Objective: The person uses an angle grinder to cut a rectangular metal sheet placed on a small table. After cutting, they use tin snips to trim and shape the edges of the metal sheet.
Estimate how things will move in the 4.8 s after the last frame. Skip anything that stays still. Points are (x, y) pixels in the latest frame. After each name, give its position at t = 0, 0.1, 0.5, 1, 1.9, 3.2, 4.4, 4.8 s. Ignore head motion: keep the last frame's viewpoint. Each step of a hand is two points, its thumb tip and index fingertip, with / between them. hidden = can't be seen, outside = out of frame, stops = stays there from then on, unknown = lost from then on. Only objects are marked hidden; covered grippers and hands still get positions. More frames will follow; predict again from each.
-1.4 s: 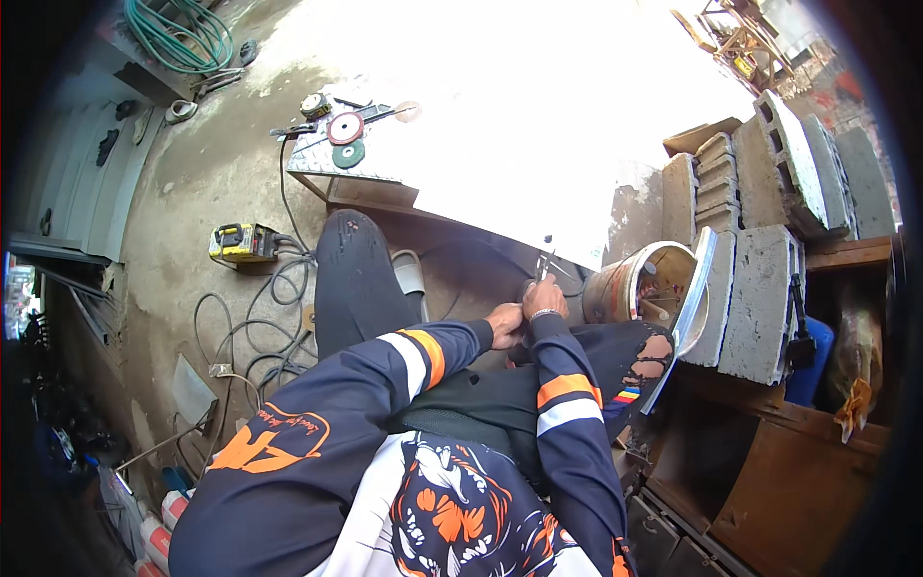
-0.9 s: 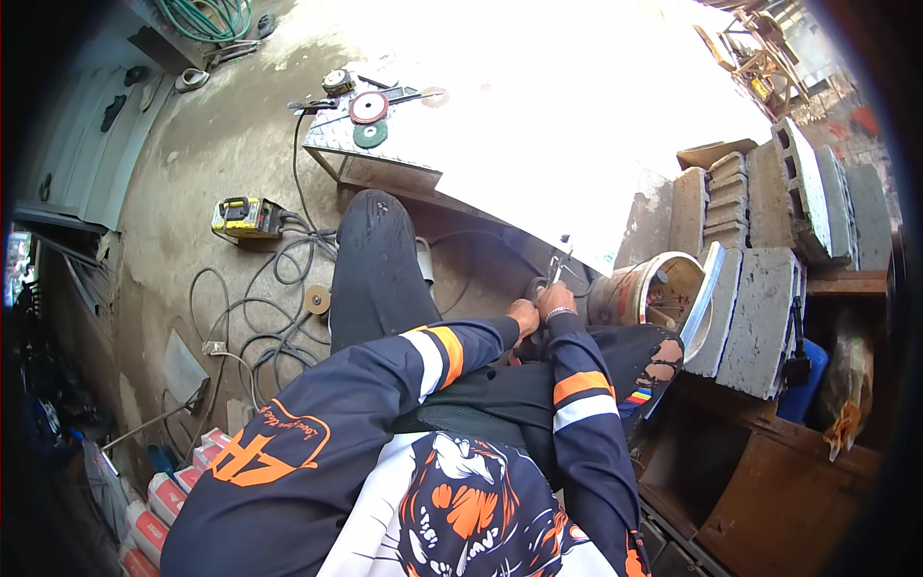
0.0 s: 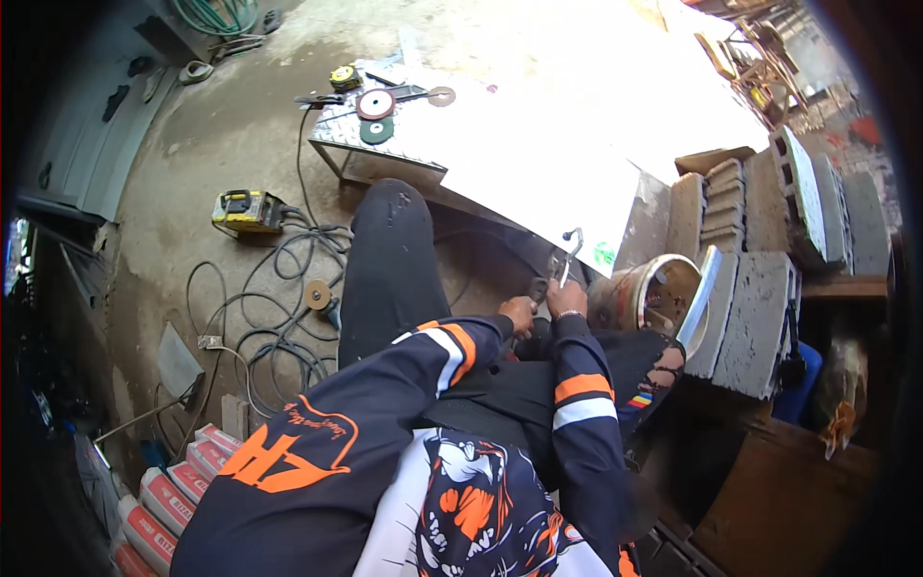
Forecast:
metal tin snips: (560, 271) (561, 271) (568, 290) (571, 288) (574, 277) (571, 276) (568, 273) (587, 287)
left hand: (536, 308)/(536, 317) (531, 299)/(533, 310) (545, 307)/(526, 310) (492, 200)/(484, 209) (527, 218)/(512, 204) (552, 256)/(542, 250) (545, 315)/(549, 320) (556, 319)/(551, 317)
right hand: (555, 281)/(564, 288) (552, 282)/(559, 288) (553, 303)/(551, 297) (557, 303)/(563, 304) (567, 292)/(574, 295) (563, 296)/(574, 298) (562, 284)/(567, 287) (575, 299)/(573, 298)

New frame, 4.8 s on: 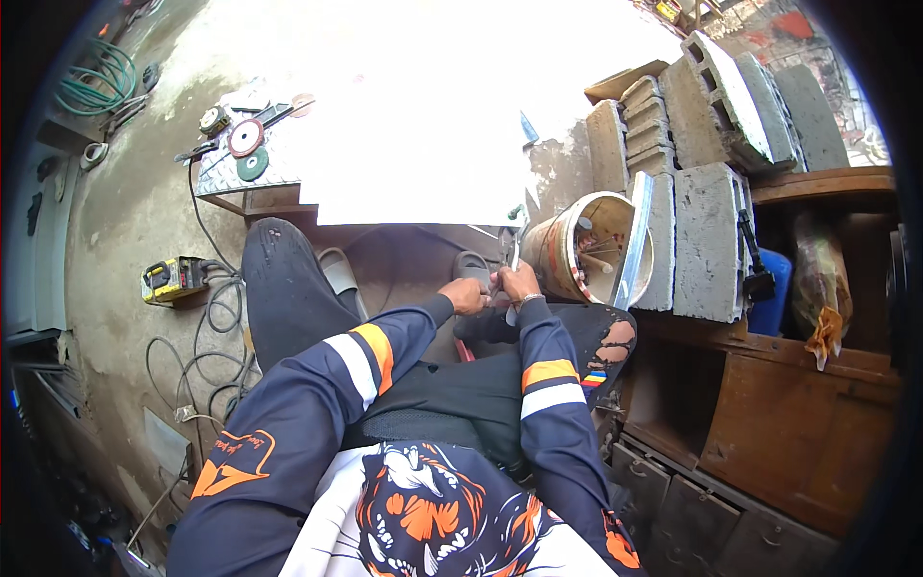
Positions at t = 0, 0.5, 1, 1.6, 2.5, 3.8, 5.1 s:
metal tin snips: (511, 254) (513, 256) (514, 250) (529, 246) (513, 248) (511, 253) (491, 251)
left hand: (485, 296)/(482, 294) (462, 203)/(462, 152) (466, 209)/(465, 154) (471, 209)/(472, 150) (513, 287)/(526, 296) (500, 301)/(508, 302) (396, 204)/(383, 194)
right hand: (500, 270)/(499, 268) (501, 266)/(510, 273) (509, 268)/(520, 268) (527, 275)/(537, 267) (507, 267)/(523, 265) (500, 274)/(518, 275) (484, 269)/(490, 276)

